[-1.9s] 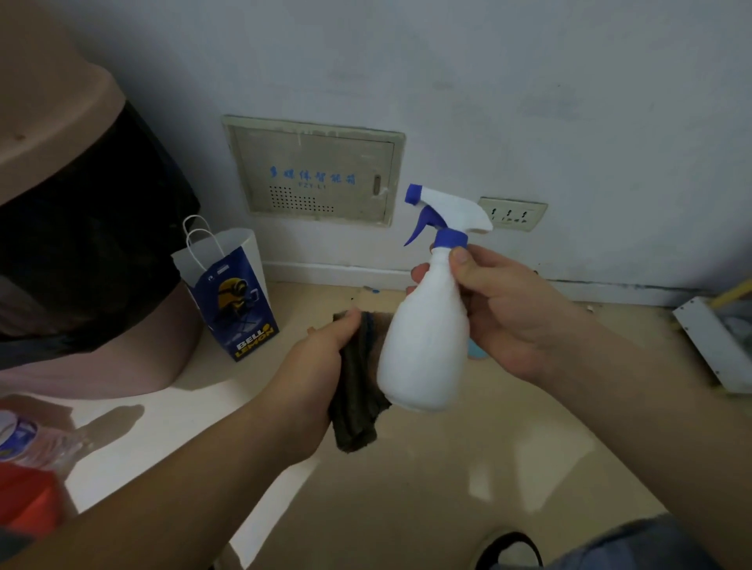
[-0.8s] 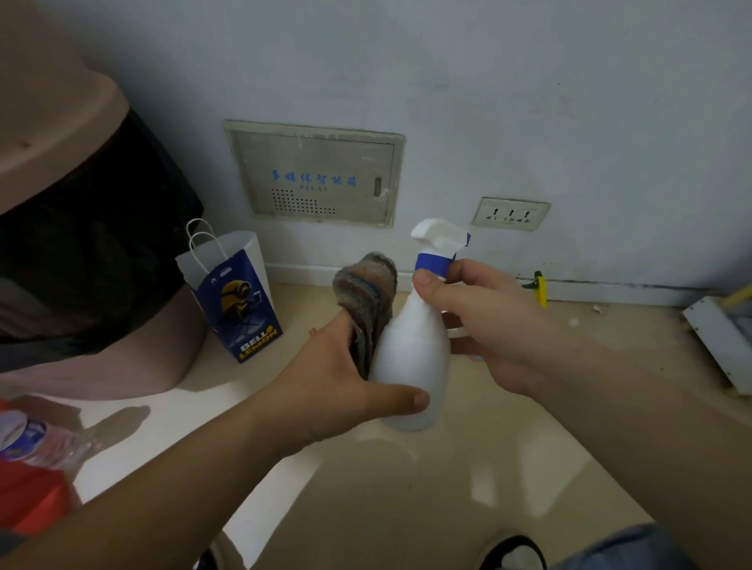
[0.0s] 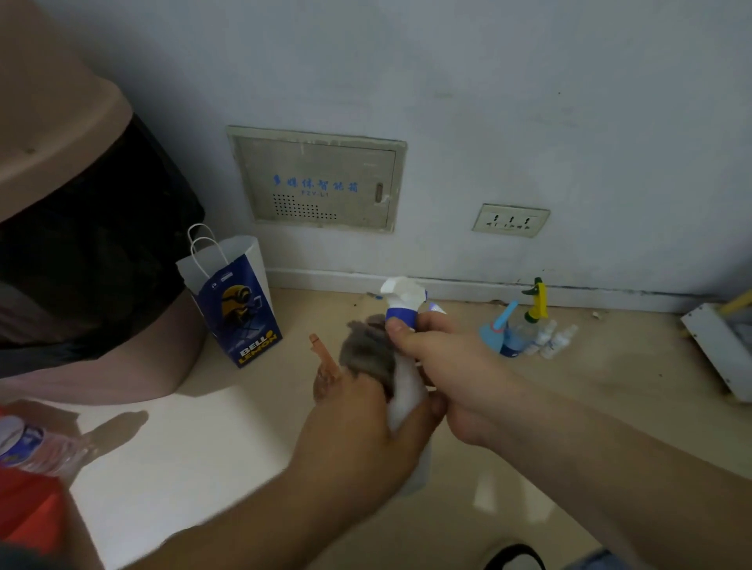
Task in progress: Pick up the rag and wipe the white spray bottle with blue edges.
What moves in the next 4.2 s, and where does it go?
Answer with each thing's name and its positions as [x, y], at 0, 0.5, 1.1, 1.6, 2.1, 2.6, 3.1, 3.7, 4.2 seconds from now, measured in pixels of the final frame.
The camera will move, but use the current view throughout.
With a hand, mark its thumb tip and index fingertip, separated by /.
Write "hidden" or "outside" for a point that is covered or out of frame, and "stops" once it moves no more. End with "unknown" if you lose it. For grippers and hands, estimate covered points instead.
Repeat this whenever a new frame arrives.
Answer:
white spray bottle with dark blue trigger: [407, 385] [438, 413] [434, 389] [402, 360] [400, 367] [404, 370] [420, 421] [420, 397] [413, 379]
dark striped rag: [368, 353] [408, 342] [404, 329] [355, 384] [346, 390] [359, 303] [406, 329] [335, 388] [338, 344]
left hand: [439, 403]/[408, 367] [434, 397]/[451, 350] [422, 365]/[440, 342] [365, 312]/[370, 301] [352, 315]/[360, 311] [359, 325]/[388, 322] [373, 378]/[405, 311] [334, 344]/[363, 328] [329, 307]/[359, 306]
right hand: [386, 324]/[383, 329] [404, 341]/[393, 328] [408, 306]/[397, 306] [382, 353]/[375, 318] [384, 367]/[377, 344] [386, 369]/[385, 357] [388, 372]/[377, 357] [386, 375]/[385, 358] [395, 373]/[395, 360]

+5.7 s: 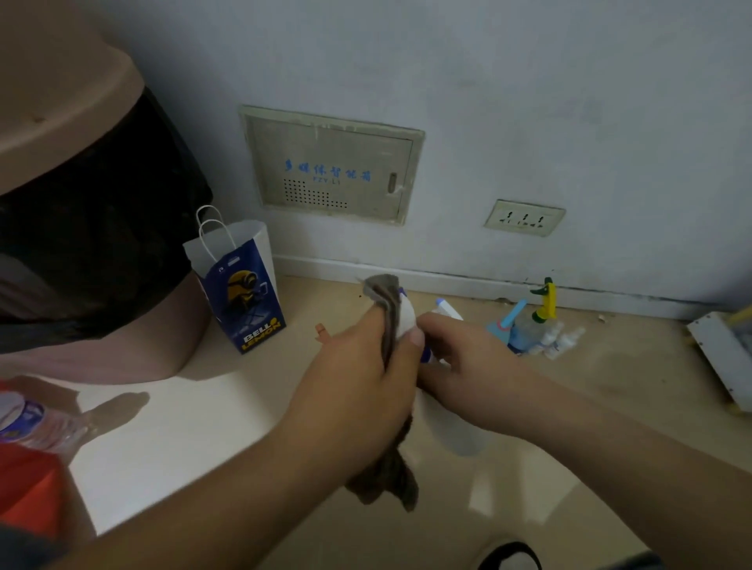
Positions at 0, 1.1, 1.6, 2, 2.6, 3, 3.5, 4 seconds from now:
white spray bottle with dark blue trigger: [437, 405] [413, 364] [405, 326] [394, 309] [369, 336] [369, 328] [381, 331] [407, 346]
dark striped rag: [389, 376] [348, 285] [340, 317] [369, 378] [347, 407] [345, 398] [323, 347] [401, 297]
left hand: [417, 327]/[419, 336] [402, 321]/[413, 292] [300, 268]/[330, 271] [363, 305]/[372, 314] [351, 271]/[369, 304] [331, 267]/[369, 297] [316, 252]/[316, 277] [391, 316]/[410, 268]
right hand: [403, 359]/[414, 360] [381, 401]/[387, 363] [389, 380]/[420, 323] [381, 371]/[419, 301] [408, 416]/[384, 327] [409, 324]/[381, 337] [384, 371]/[366, 347] [375, 378]/[389, 324]

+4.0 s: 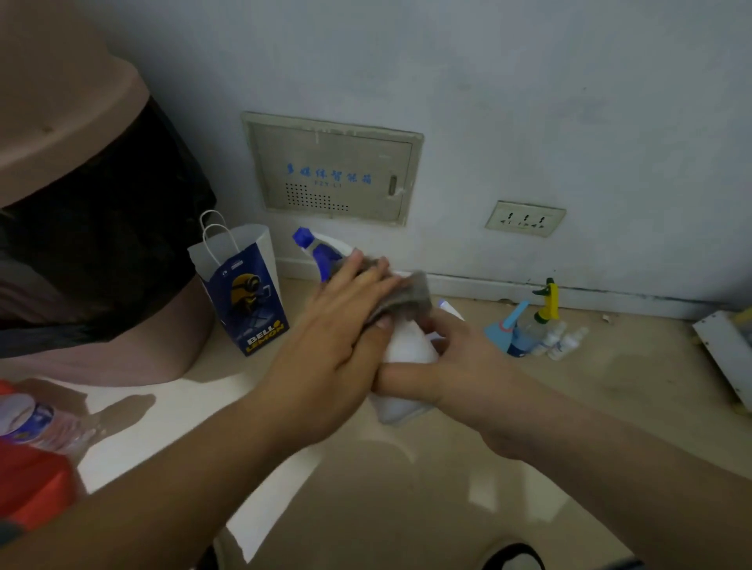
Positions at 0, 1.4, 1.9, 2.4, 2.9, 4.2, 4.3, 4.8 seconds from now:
white spray bottle with dark blue trigger: [404, 347] [413, 374] [394, 305] [365, 365] [423, 395] [438, 320] [440, 324] [424, 349]
dark striped rag: [397, 299] [419, 321] [359, 399] [336, 457] [351, 454] [411, 344] [409, 355] [361, 423]
left hand: [388, 318]/[407, 270] [391, 337]/[414, 294] [339, 318]/[353, 319] [380, 309]/[374, 324] [433, 345]/[430, 366] [462, 354]/[436, 317] [470, 363]/[434, 321] [436, 350]/[429, 340]
right hand: [373, 379]/[387, 326] [394, 360]/[411, 322] [381, 352]/[417, 289] [392, 351]/[381, 341] [420, 290]/[419, 326] [416, 270]/[410, 303] [419, 265]/[415, 302] [437, 278]/[415, 294]

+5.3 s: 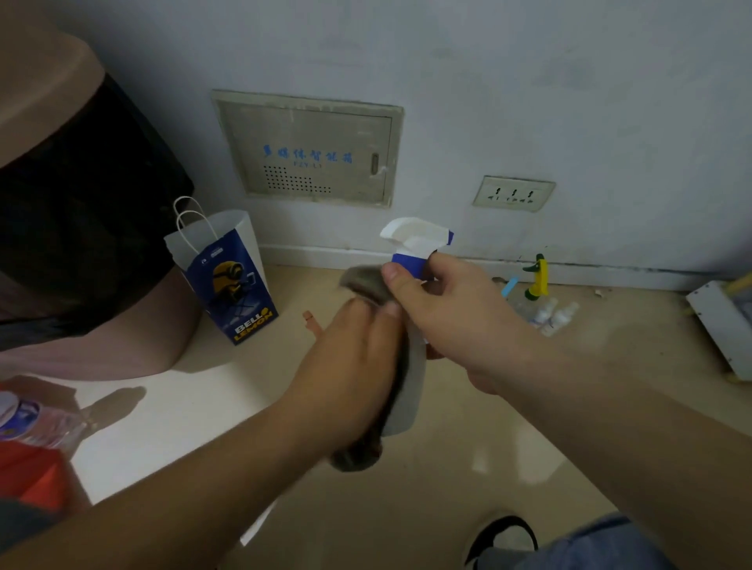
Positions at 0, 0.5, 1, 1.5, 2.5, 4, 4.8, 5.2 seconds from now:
white spray bottle with dark blue trigger: [412, 350] [414, 317] [424, 301] [387, 297] [413, 310] [409, 315] [406, 286] [403, 306]
dark striped rag: [385, 382] [392, 369] [402, 324] [360, 317] [373, 399] [373, 401] [392, 388] [384, 374]
left hand: [398, 300]/[404, 317] [403, 322]/[411, 324] [432, 353]/[409, 299] [411, 316]/[386, 288] [388, 288]/[389, 306] [385, 277]/[395, 316] [413, 295]/[408, 303] [379, 277]/[389, 306]
right hand: [385, 259]/[389, 277] [398, 250]/[403, 277] [400, 264]/[406, 281] [402, 256]/[392, 277] [417, 233]/[424, 268] [409, 252]/[403, 273] [395, 260]/[394, 278] [392, 263]/[394, 277]

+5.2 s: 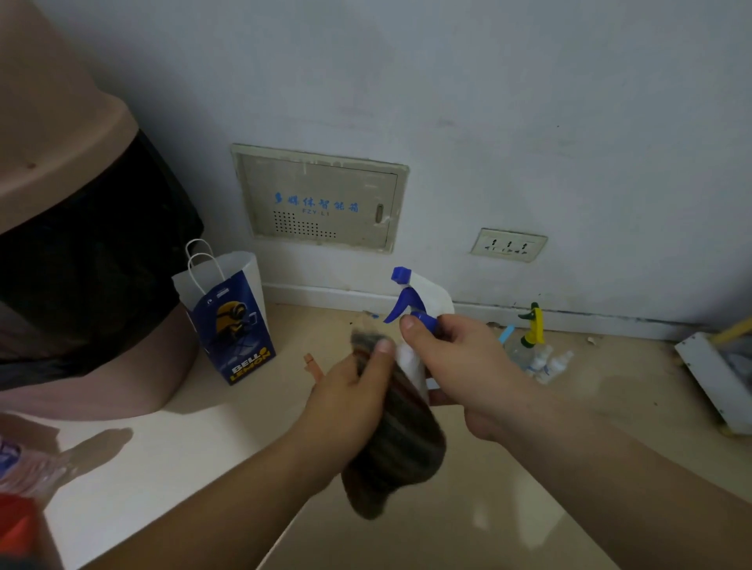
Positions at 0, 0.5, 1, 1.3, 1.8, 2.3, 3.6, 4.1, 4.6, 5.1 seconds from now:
white spray bottle with dark blue trigger: [411, 358] [416, 348] [418, 366] [417, 367] [421, 383] [404, 388] [429, 350] [409, 366] [423, 369] [414, 393]
dark striped rag: [395, 429] [417, 438] [347, 422] [370, 427] [386, 395] [349, 435] [406, 350] [353, 444] [373, 383] [365, 469]
left hand: [391, 333]/[399, 359] [429, 363]/[417, 372] [363, 371]/[376, 384] [372, 372]/[381, 379] [461, 424]/[425, 346] [419, 358]/[419, 372] [423, 382]/[434, 347] [359, 371]/[368, 396] [466, 443]/[415, 379] [395, 355]/[410, 378]
right hand: [402, 316]/[402, 329] [413, 308]/[409, 323] [433, 302]/[428, 318] [433, 296]/[422, 311] [408, 304]/[406, 334] [415, 313]/[395, 323] [410, 317]/[409, 316] [436, 303]/[429, 304] [430, 294]/[437, 321] [418, 320]/[402, 340]

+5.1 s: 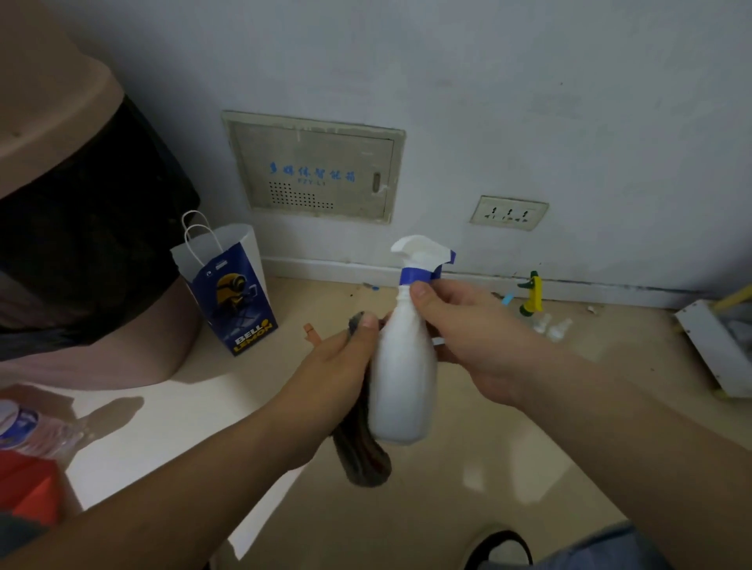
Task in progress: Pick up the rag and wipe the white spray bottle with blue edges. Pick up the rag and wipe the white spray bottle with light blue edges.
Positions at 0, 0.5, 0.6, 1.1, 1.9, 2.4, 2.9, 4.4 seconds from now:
white spray bottle with dark blue trigger: [405, 353] [440, 376] [425, 375] [410, 361] [411, 360] [411, 360] [411, 360] hidden
dark striped rag: [358, 423] [383, 457] [346, 473] [371, 402] [393, 402] [397, 390] [396, 426] [388, 375]
pale spray bottle with light blue collar: [417, 351] [417, 351] [417, 351] [417, 351] [417, 351] [404, 280] [427, 294] [485, 335]
left hand: [387, 316]/[402, 339] [390, 393]/[398, 407] [369, 384]/[375, 402] [368, 364]/[378, 376] [389, 371]/[398, 382] [393, 361]/[401, 367] [397, 394]/[404, 404] [411, 301]/[427, 314]
right hand: [410, 284]/[396, 304] [431, 316]/[426, 331] [425, 317]/[420, 330] [406, 335]/[416, 330] [447, 366]/[447, 371] [424, 328]/[432, 319] [456, 350]/[465, 349] [465, 251]/[456, 269]

